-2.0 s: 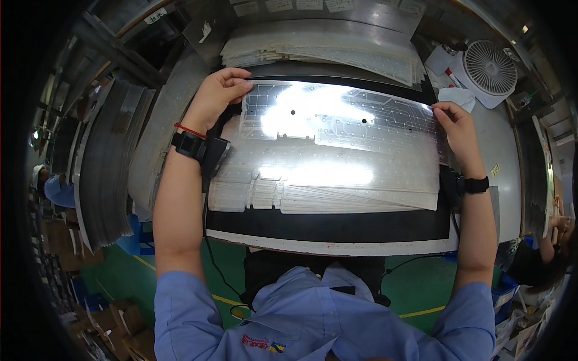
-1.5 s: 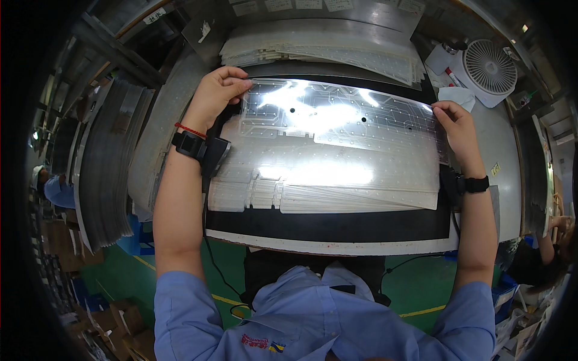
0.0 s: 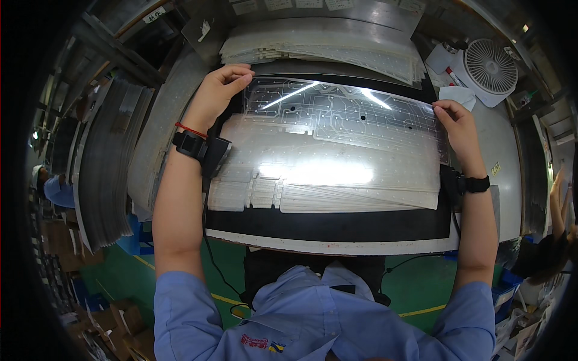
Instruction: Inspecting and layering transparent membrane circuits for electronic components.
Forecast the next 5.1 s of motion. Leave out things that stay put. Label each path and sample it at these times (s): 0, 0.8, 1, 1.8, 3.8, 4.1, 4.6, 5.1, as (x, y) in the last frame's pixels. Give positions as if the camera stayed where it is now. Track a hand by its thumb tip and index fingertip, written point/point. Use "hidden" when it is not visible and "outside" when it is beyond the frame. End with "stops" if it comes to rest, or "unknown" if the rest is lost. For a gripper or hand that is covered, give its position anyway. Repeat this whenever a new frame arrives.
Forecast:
left hand: (248, 75)/(252, 71) (253, 82)/(255, 75) (256, 89)/(258, 83) (246, 71)/(257, 71) (260, 89)/(259, 68) (260, 88)/(258, 68) (258, 84)/(258, 65) (258, 73)/(254, 63)
right hand: (437, 109)/(433, 106) (441, 108)/(439, 103) stops

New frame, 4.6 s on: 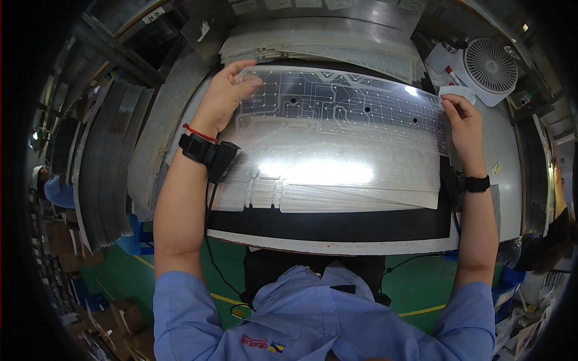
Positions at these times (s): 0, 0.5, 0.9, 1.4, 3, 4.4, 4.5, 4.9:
left hand: (257, 84)/(257, 65) (258, 73)/(253, 63) (253, 72)/(252, 69) (248, 68)/(248, 59) (255, 76)/(250, 65) stops

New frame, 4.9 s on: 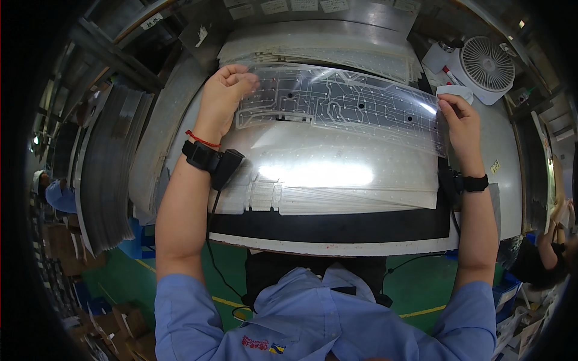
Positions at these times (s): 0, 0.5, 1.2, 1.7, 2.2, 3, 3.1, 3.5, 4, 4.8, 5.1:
transparent membrane circuit sheet: (339, 100) (337, 98) (338, 99) (338, 97) (339, 94) (338, 101) (338, 102) (355, 99) (364, 104) (361, 95) (362, 93)
left hand: (251, 78)/(248, 70) (248, 75)/(243, 68) (247, 74)/(242, 68) (245, 73)/(242, 68) (245, 71)/(243, 66) (269, 76)/(277, 73) (275, 81)/(286, 78) (306, 108)/(323, 108) (306, 109)/(332, 111) (305, 114)/(328, 113) (305, 113)/(328, 115)

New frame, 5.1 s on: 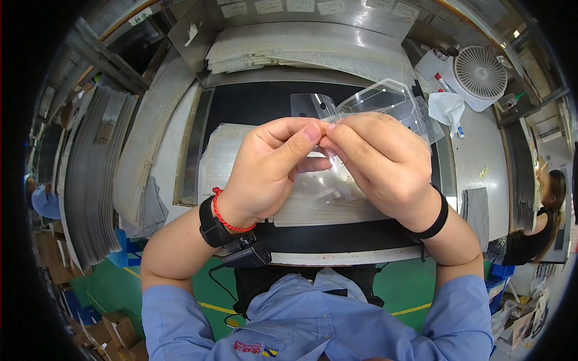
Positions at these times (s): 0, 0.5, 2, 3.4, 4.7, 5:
transparent membrane circuit sheet: (368, 106) (373, 105) (351, 150) (319, 205) stops
left hand: (308, 125)/(332, 127) (304, 126)/(324, 122) (289, 174)/(293, 135) (262, 256)/(267, 248) stops
right hand: (343, 152)/(335, 126) (328, 149)/(326, 116) (326, 174)/(330, 166) (306, 254)/(288, 241) stops

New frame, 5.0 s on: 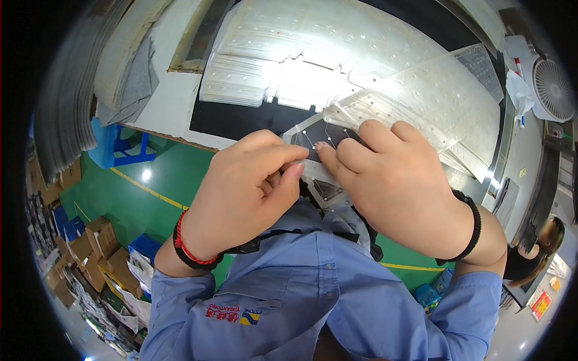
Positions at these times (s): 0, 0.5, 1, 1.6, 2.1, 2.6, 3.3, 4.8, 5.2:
transparent membrane circuit sheet: (396, 108) (395, 107) (393, 109) (393, 110) (395, 109) (396, 109) (397, 111) (403, 125) (397, 117)
right hand: (354, 179)/(328, 150) (351, 174)/(328, 148) (352, 178)/(327, 151) (355, 181)/(331, 154) (354, 180)/(332, 154) (353, 179)/(330, 153) (357, 180)/(334, 154) (358, 185)/(343, 158) (355, 176)/(343, 152)

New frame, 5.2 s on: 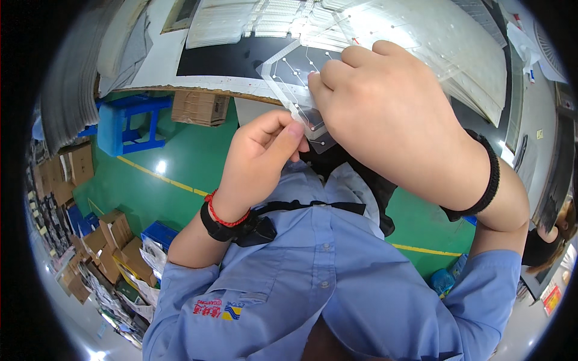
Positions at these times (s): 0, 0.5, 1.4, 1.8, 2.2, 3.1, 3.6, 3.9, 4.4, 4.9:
transparent membrane circuit sheet: (384, 41) (390, 40) (387, 52) (389, 52) (388, 49) (386, 43) (385, 38) (387, 33) (380, 28) (383, 29)
left hand: (299, 126)/(308, 136) (303, 126)/(306, 136) (306, 136)/(309, 138) (306, 136)/(310, 137) (305, 136)/(310, 136) (302, 137)/(311, 138) (302, 138)/(306, 141) (305, 136)/(309, 140) (273, 120)/(268, 107) (279, 118)/(278, 95)
right hand: (346, 106)/(329, 81) (343, 110)/(340, 98) (349, 128)/(368, 114) (339, 127)/(337, 84) (336, 131)/(349, 108) (360, 127)/(364, 119) (373, 126)/(348, 69) (371, 114)/(324, 46) (386, 75)/outside (395, 65)/outside

